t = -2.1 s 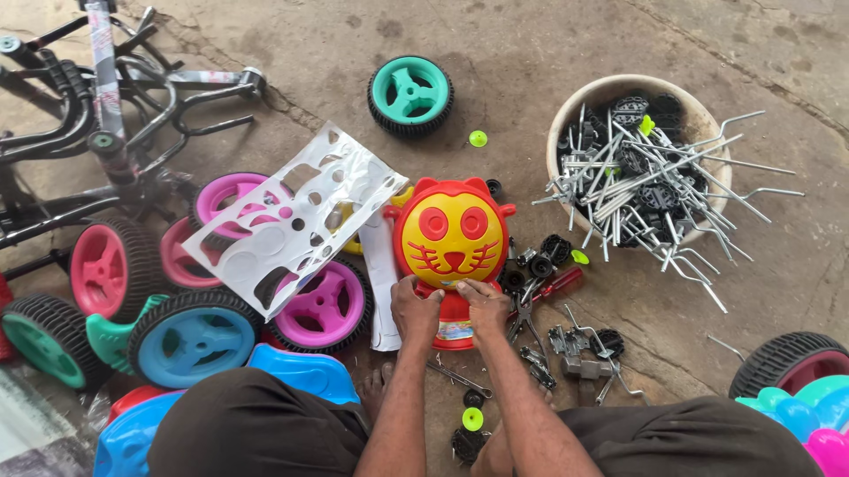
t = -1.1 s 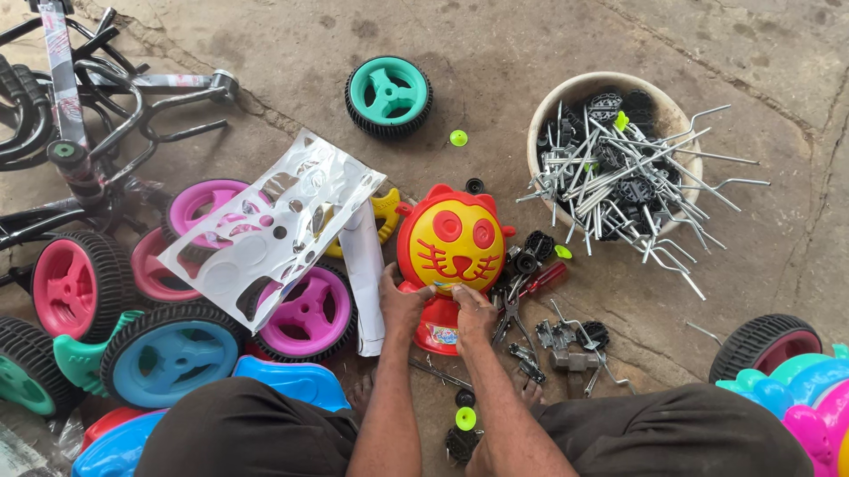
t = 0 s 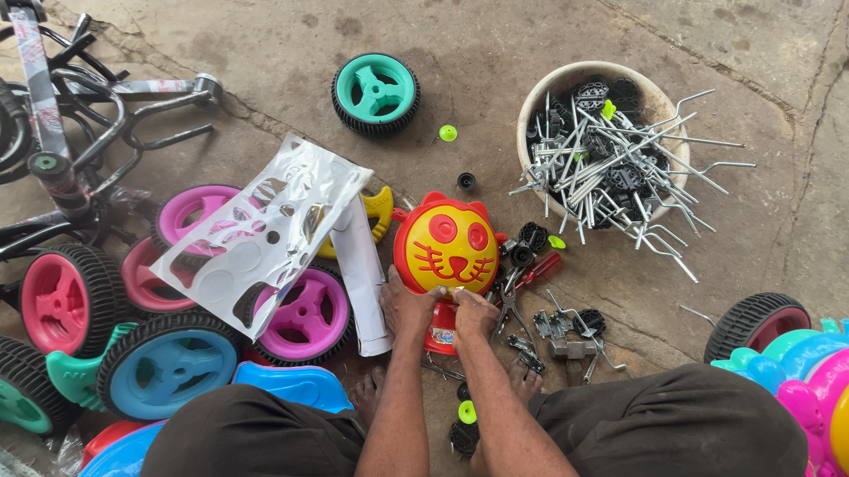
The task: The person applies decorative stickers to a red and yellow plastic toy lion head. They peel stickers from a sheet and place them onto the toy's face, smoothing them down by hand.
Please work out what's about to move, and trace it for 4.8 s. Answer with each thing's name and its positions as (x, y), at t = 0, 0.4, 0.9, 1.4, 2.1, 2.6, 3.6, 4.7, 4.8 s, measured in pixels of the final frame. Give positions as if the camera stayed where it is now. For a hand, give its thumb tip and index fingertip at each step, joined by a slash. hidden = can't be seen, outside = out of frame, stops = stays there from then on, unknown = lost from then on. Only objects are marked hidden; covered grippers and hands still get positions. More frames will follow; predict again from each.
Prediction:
red and yellow plastic lion head toy: (447, 265) (455, 269) (456, 260) (450, 245) (477, 246) (481, 250) outside stops
sheet of colorful stickers: (263, 233) (263, 233) (263, 233) (263, 233) (263, 233) (263, 233) (263, 233) (535, 227) (617, 296)
left hand: (452, 282)/(386, 254) (456, 285)/(390, 257) (444, 279)/(391, 252) (439, 268)/(390, 244) (453, 269)/(401, 242) (479, 288)/(399, 254) (426, 276)/(401, 272) outside outside
right hand: (456, 292)/(457, 289) (460, 292)/(462, 292) (448, 292)/(476, 292) (453, 280)/(474, 280) (468, 285)/(486, 283) (472, 284)/(490, 292) (509, 298)/(516, 292) outside outside

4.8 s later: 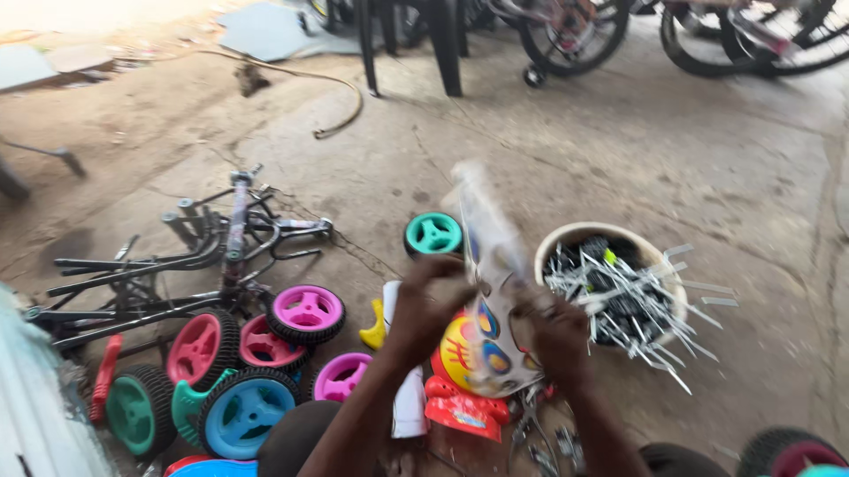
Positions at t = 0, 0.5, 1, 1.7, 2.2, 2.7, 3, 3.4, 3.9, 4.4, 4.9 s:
sheet of colorful stickers: (494, 285) (521, 280) (469, 295) (492, 300) (492, 292) (510, 307) (495, 329) (523, 313) (483, 329) (484, 308) (467, 314)
small round black eye sticker: hidden hidden hidden hidden hidden hidden hidden (487, 294) (478, 292) (489, 301) (491, 311)
left hand: (477, 292)/(463, 271) (475, 271)/(477, 264) (430, 258)/(428, 255) (438, 319)/(437, 312) (447, 302)/(441, 298) (454, 281)/(455, 273) (455, 290)/(458, 264) (471, 297)/(475, 293) (468, 299)/(466, 299) (477, 307)/(472, 304) (485, 320)/(485, 319)
right hand: (519, 302)/(513, 293) (557, 278)/(554, 271) (525, 301)/(523, 284) (550, 288)/(544, 277) (570, 283)/(564, 274) (613, 284)/(579, 276) (528, 314)/(531, 299) (557, 289)/(559, 279) (570, 285)/(576, 279) (488, 315)/(496, 295) (499, 312)/(495, 305)

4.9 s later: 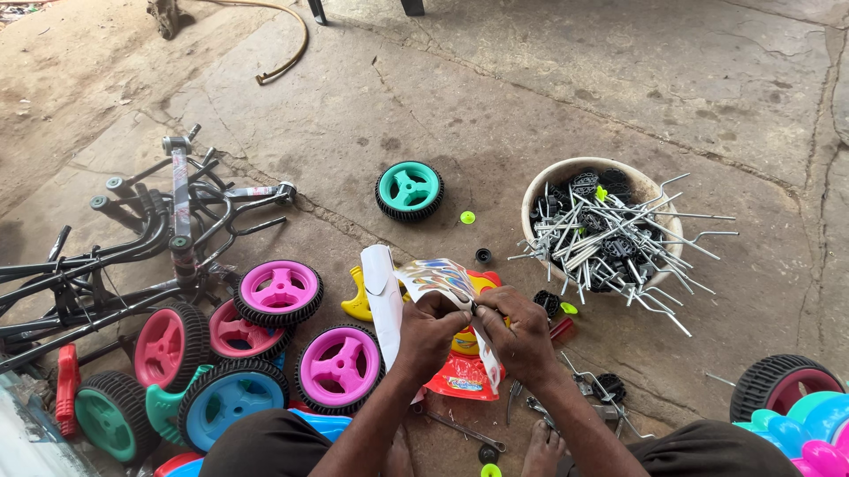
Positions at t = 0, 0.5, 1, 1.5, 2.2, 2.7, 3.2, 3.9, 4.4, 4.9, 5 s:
sheet of colorful stickers: (448, 289) (457, 292) (435, 288) (400, 303) (433, 301) (439, 300) (469, 291) (468, 315) stops
left hand: (467, 316)/(466, 314) (461, 304)/(461, 295) (451, 296)/(452, 289) (468, 317)/(468, 313) (465, 324)/(463, 318) (468, 322)/(471, 319) (466, 306)/(469, 297) (472, 310)/(467, 289) (478, 311)/(471, 289) (465, 310)/(463, 288) (465, 309)/(461, 290)

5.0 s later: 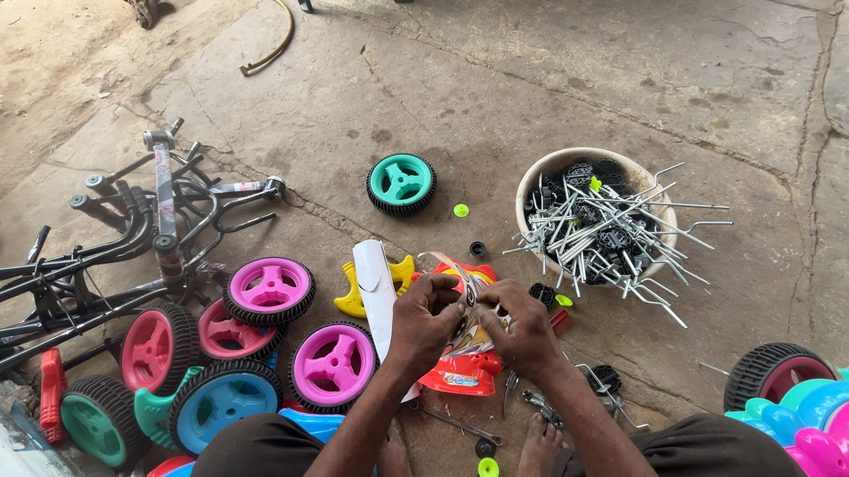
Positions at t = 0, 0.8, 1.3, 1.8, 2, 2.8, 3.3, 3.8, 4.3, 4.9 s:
red and yellow plastic lion head toy: (464, 326) (464, 326) (464, 326) (464, 326) (464, 326) (464, 326) (464, 326) (458, 292) (470, 297) (510, 324)
sheet of colorful stickers: (467, 311) (470, 309) (437, 350) stops
small round black eye sticker: hidden (484, 298) (480, 298) (458, 310) (456, 307) (457, 303) (468, 282) (470, 273) (481, 301) (553, 326)
left hand: (458, 306)/(454, 285) (447, 296)/(446, 284) (460, 298)/(452, 287) (453, 301)/(445, 284) (451, 306)/(444, 281) (450, 303)/(452, 278) (400, 253)/(395, 249) (418, 248)/(409, 249) (457, 252)/(451, 264) (464, 321)/(475, 294)
right hand: (479, 309)/(482, 299) (496, 298)/(492, 297) (490, 300)/(488, 294) (464, 319)/(463, 305) (471, 319)/(468, 304) (470, 308)/(467, 301) (470, 282)/(468, 282) (473, 273)/(470, 278) (489, 304)/(483, 306) (566, 326)/(559, 330)

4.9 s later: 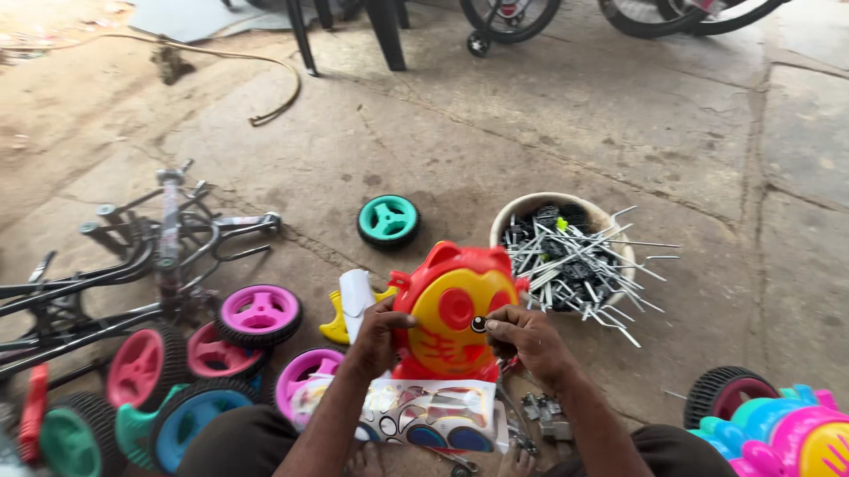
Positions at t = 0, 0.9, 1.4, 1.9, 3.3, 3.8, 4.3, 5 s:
red and yellow plastic lion head toy: (455, 331) (448, 317) (449, 318) (454, 312) (449, 317) (422, 333) stops
sheet of colorful stickers: (405, 413) (405, 413) (405, 413) (405, 413) (405, 413) (405, 413) outside (476, 294)
small round black eye sticker: (480, 323) (461, 293) (465, 297) (463, 294) (447, 299) (403, 308) (403, 308) hidden
left hand: (409, 321)/(421, 300) (417, 316)/(426, 298) (421, 320)/(431, 301) (417, 318)/(427, 293) (397, 322)/(418, 298) (378, 318)/(348, 315) (372, 306)/(358, 300) (431, 313)/(429, 298)
right hand: (491, 323)/(486, 328) (467, 295)/(470, 299) (470, 298)/(475, 307) (485, 287)/(498, 277) (511, 271)/(500, 269) (490, 305)/(503, 310) (420, 469)/(425, 450) (474, 321)/(474, 316)

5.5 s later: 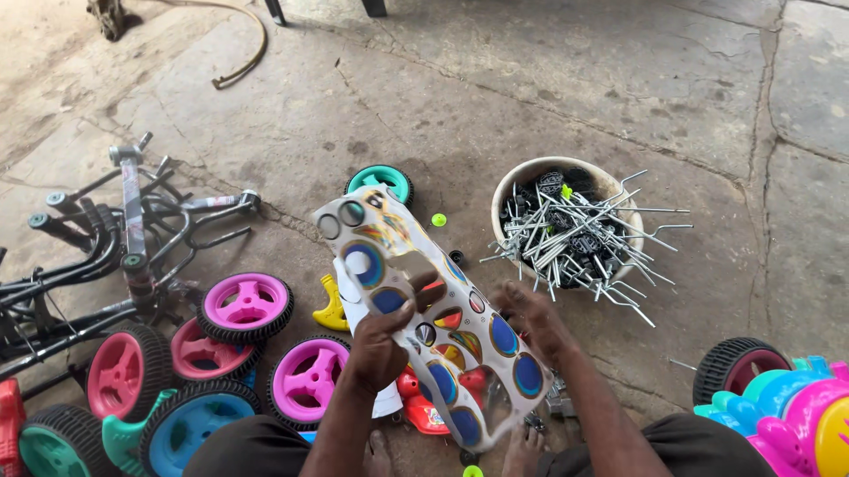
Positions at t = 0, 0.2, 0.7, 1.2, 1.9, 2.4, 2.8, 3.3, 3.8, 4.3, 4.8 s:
sheet of colorful stickers: (435, 315) (433, 318) (469, 349) (480, 346) (462, 343) (485, 333) (494, 310) (491, 301) (489, 318) (497, 334) (517, 344)
left hand: (406, 305)/(428, 282) (414, 312)/(429, 284) (427, 341)/(428, 298) (434, 331)/(426, 304) (393, 306)/(383, 284) (449, 332)/(441, 309) (472, 339)/(459, 310) (468, 330)/(465, 320) (459, 327)/(466, 325) (433, 324)/(441, 324) (368, 313)/(377, 308)
right hand: (506, 289)/(493, 291) (496, 304)/(479, 302) (533, 291)/(524, 278) (520, 308)/(518, 291) (492, 340)/(487, 319) (491, 324)/(487, 304) (484, 316)/(479, 307) (475, 321)/(475, 307) (479, 327)/(477, 307) (472, 340)/(467, 317) (537, 340)/(537, 325)

